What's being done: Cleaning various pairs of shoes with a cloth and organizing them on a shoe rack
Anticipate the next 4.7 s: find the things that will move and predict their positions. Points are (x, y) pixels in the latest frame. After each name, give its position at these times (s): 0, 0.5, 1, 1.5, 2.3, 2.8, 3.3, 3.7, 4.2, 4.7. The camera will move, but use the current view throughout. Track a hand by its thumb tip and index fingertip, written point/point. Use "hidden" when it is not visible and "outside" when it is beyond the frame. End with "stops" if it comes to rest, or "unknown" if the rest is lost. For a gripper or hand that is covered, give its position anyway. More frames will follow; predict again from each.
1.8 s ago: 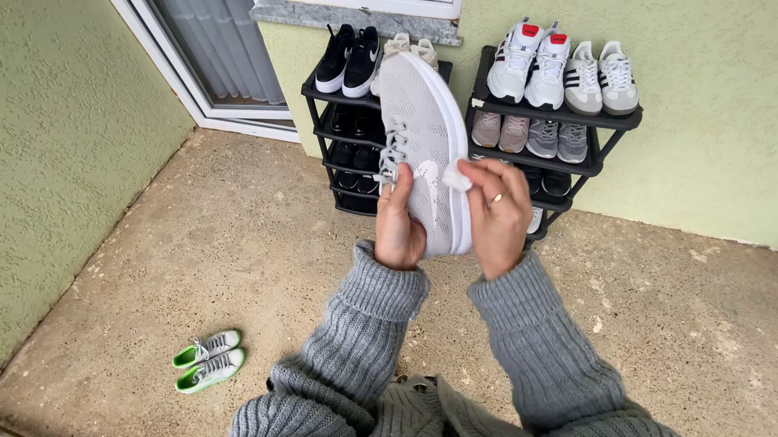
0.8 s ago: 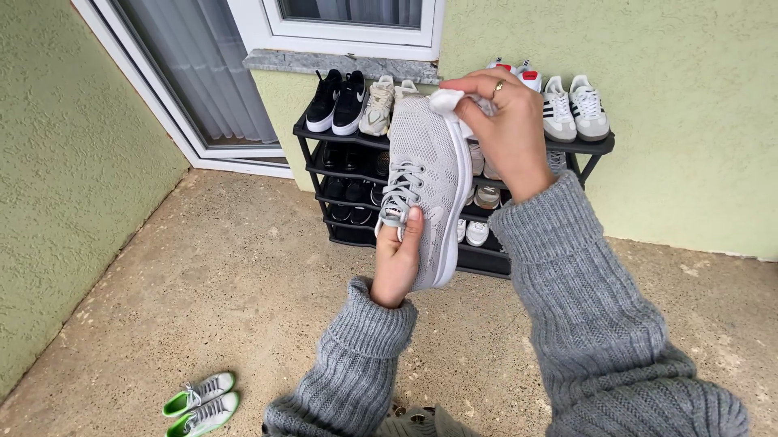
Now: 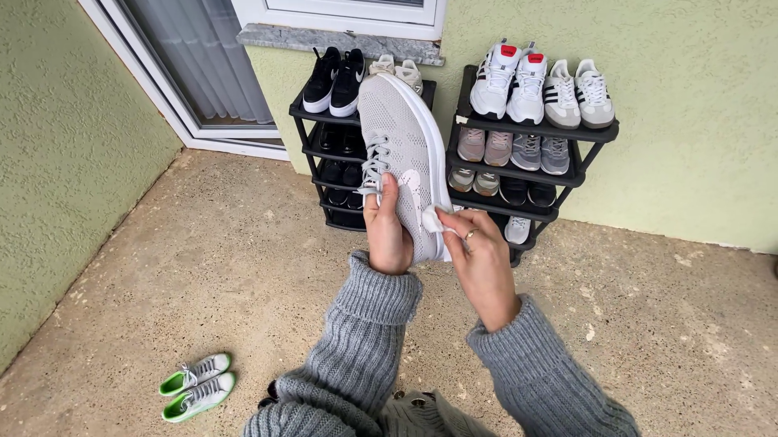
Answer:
light grey Nike sneaker: (405, 164) (407, 140) (401, 139) (389, 130) (439, 137) (438, 138) (446, 139) (432, 140) (442, 137) (417, 173)
small white cleaning cloth: (434, 221) (445, 178) (450, 223) (447, 260) (476, 239) (471, 246) (473, 245) (477, 250) (478, 245) (472, 232)
left hand: (384, 167)/(394, 178) (386, 142)/(397, 156) (374, 143)/(384, 157) (360, 136)/(372, 148) (432, 196)/(422, 167) (440, 190)/(439, 186) (422, 173)/(408, 161) (414, 176)/(417, 165) (464, 226)/(454, 188) (418, 174)/(420, 190)
right hand: (447, 230)/(440, 208) (459, 190)/(454, 167) (467, 231)/(460, 207) (447, 267)/(449, 256) (515, 189)/(485, 190) (514, 193)/(475, 198) (516, 197)/(478, 205) (512, 194)/(469, 210) (509, 194)/(478, 210) (495, 213)/(483, 203)

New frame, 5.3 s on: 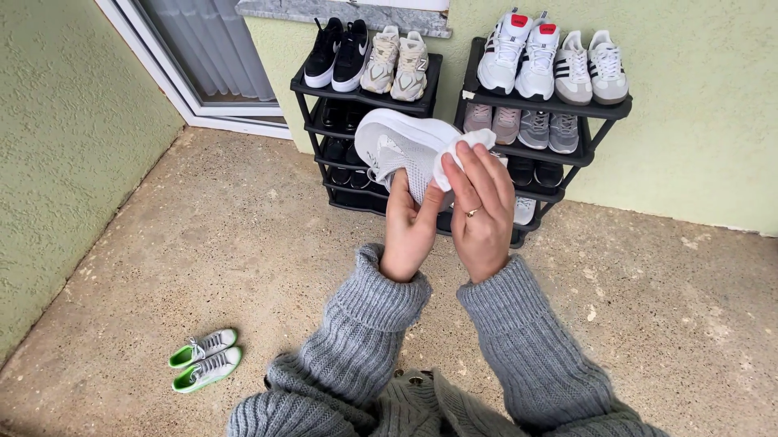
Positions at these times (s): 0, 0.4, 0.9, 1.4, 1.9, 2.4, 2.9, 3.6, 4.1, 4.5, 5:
light grey Nike sneaker: (407, 148) (432, 166) (406, 141) (440, 176) (461, 166) (513, 206) (537, 221) (511, 219) (468, 227) (450, 254) (473, 262)
small white cleaning cloth: (459, 153) (472, 180) (467, 160) (482, 185) (521, 246) (542, 287) (539, 316) (526, 317) (488, 336) (461, 374) (474, 361)
left hand: (438, 171)/(433, 179) (427, 166)/(427, 167) (446, 191)/(435, 189) (416, 168)/(419, 168) (420, 154)/(429, 152) (460, 183)/(472, 179) (488, 206)/(498, 208) (499, 210)/(490, 165) (430, 183)/(443, 149) (429, 207)/(432, 176) (399, 243)/(404, 235)
right hand: (456, 179)/(443, 158) (469, 199)/(457, 183) (474, 170)/(457, 155) (487, 199)/(472, 187) (547, 219)/(520, 233) (519, 259)/(546, 228) (523, 285)/(539, 262) (513, 285)/(521, 269) (484, 300)/(493, 279) (464, 322)/(469, 315) (484, 326)/(482, 328)

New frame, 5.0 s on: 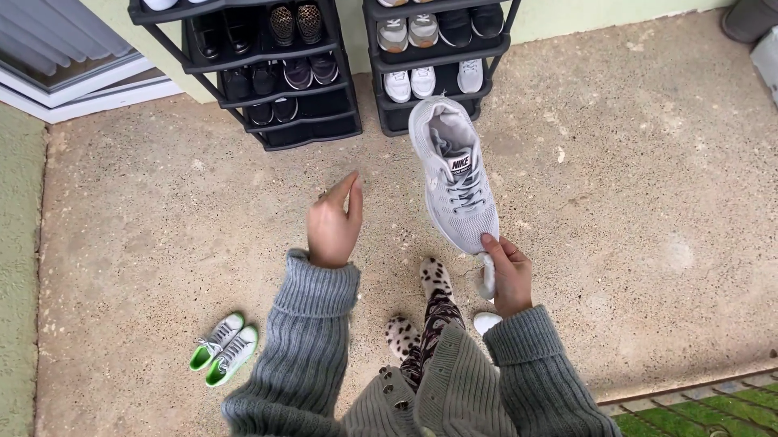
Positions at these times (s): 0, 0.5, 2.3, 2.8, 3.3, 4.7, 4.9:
light grey Nike sneaker: (455, 177) (463, 124) (441, 81) stops
small white cleaning cloth: (486, 276) (478, 197) (444, 107) (438, 116) (389, 157) (359, 226) (359, 226)
left hand: (360, 186)/(361, 174) (366, 207)/(367, 204) unknown
right hand: (485, 237)/(483, 238) (479, 169)/(477, 179) (444, 87)/(447, 97) (440, 95)/(437, 102) (385, 141)/(384, 140) (339, 218)/(344, 217) (340, 218)/(342, 217)

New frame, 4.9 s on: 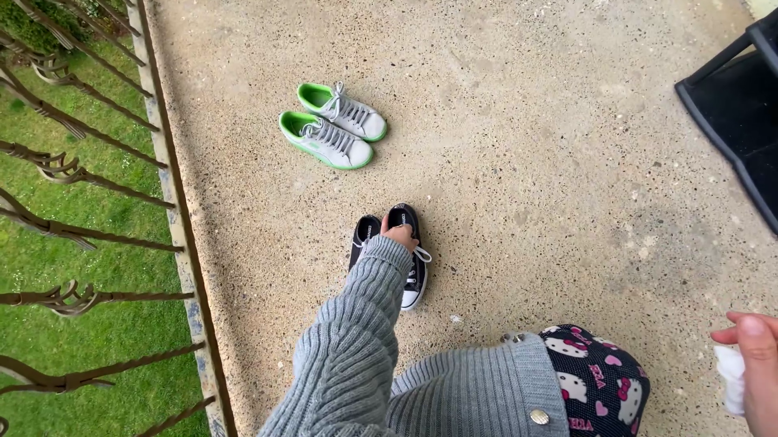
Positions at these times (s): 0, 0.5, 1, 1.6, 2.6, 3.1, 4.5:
small white cleaning cloth: (731, 378) (669, 362) (769, 384) outside outside outside outside
black canvas sneaker with white toe cap: (408, 256) (519, 174) (751, 263) outside outside (777, 262) outside
left hand: (419, 240)/(407, 240) (521, 165)/(496, 171) (745, 213)/(679, 242) outside outside (769, 309)/(775, 279) outside/(708, 362)
right hand: (749, 319)/(726, 317) (649, 308)/(675, 261) (777, 328)/outside outside outside (752, 325)/(761, 291) outside

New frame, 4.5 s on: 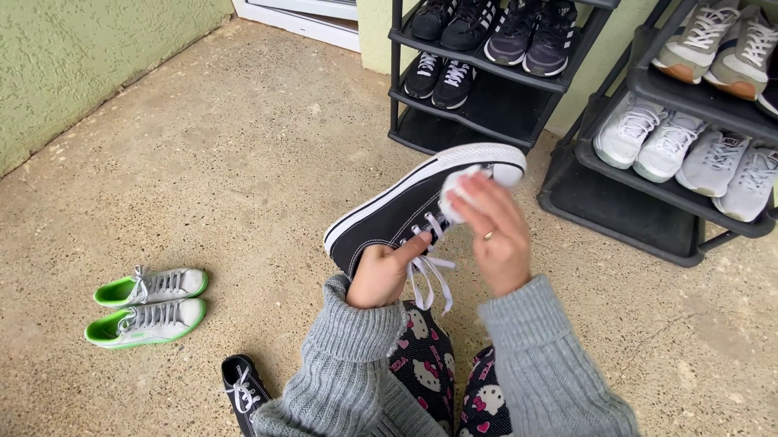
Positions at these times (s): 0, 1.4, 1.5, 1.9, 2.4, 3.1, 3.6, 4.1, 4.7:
small white cleaning cloth: (459, 192) (476, 137) (476, 155) (474, 141) (512, 146) (531, 174) (535, 166) (468, 147) (457, 166)
black canvas sneaker with white toe cap: (419, 209) (435, 205) (432, 202) (433, 204) (453, 201) (463, 200) (464, 193) (448, 190) (422, 178)
left hand: (425, 235)/(407, 281) (410, 216)/(437, 213) (401, 210)/(426, 205) (405, 208)/(427, 202) (424, 208)/(446, 203) (428, 200)/(456, 204) (458, 230)/(459, 251) (431, 207)/(442, 202) (403, 203)/(411, 191)
right hand: (463, 211)/(453, 197) (478, 168)/(449, 143) (492, 176)/(459, 154) (479, 167)/(453, 146) (525, 168)/(505, 140) (513, 165)/(523, 157) (518, 162)/(525, 151) (486, 170)/(478, 133) (475, 184)/(465, 154)

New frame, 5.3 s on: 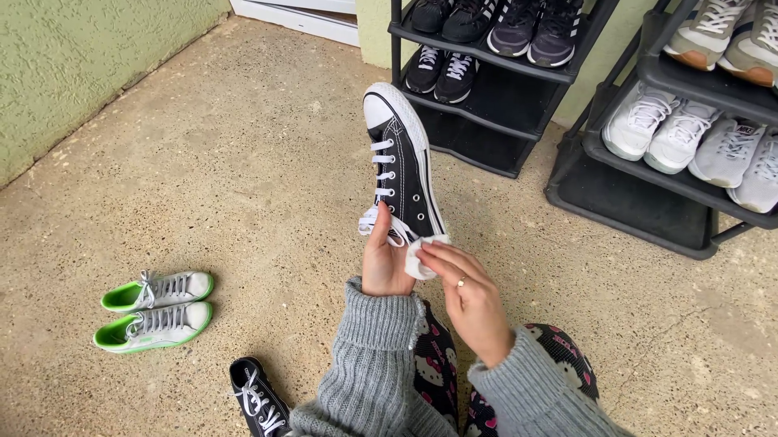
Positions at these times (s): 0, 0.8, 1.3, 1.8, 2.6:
small white cleaning cloth: (423, 257) (410, 190) (421, 248) (385, 179) (480, 236)
black canvas sneaker with white toe cap: (401, 174) (415, 167) (377, 175) (368, 162) (338, 176)
left hand: (389, 214)/(415, 201) (378, 193)/(417, 172) (363, 220)/(393, 197) (340, 209)/(369, 184) (342, 202)/(335, 195)
right hand: (443, 274)/(420, 257) (430, 181)/(405, 177) (439, 264)/(421, 250) (404, 179)/(377, 178) (483, 180)/(455, 199)

